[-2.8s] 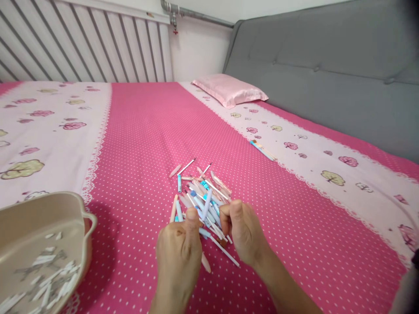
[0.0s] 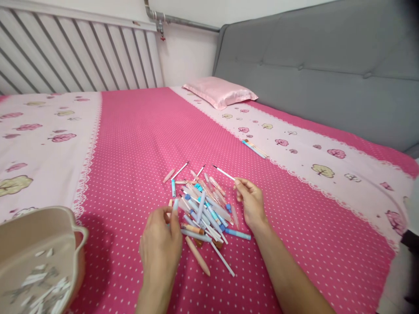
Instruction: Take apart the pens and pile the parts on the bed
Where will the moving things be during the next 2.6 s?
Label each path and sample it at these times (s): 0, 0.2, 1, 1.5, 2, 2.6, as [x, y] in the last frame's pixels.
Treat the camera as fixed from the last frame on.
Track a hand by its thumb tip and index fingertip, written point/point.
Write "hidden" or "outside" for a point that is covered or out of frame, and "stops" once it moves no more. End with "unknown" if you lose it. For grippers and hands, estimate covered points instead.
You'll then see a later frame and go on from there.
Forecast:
thin white pen refill: [225, 173] [230, 184] [235, 190] [233, 190] [227, 194] [217, 202]
pale blue pen barrel: [175, 208] [183, 203] [212, 211] stops
left hand: [176, 212]/[173, 214] [187, 208]/[183, 204] [211, 214]/[212, 210] [211, 215]/[211, 210] [212, 216]/[213, 206] [215, 215]/[216, 210]
right hand: [237, 181]/[235, 180] [243, 178]/[242, 181] [249, 176]/[243, 175] [247, 176]/[241, 176] [239, 181]/[237, 171] [220, 197]/[214, 190]

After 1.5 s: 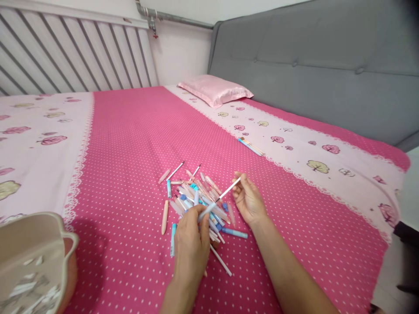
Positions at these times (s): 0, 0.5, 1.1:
thin white pen refill: [228, 189] [223, 194] [212, 202]
right hand: [242, 175]/[237, 175] [234, 180]/[233, 170] [215, 197]/[208, 191]

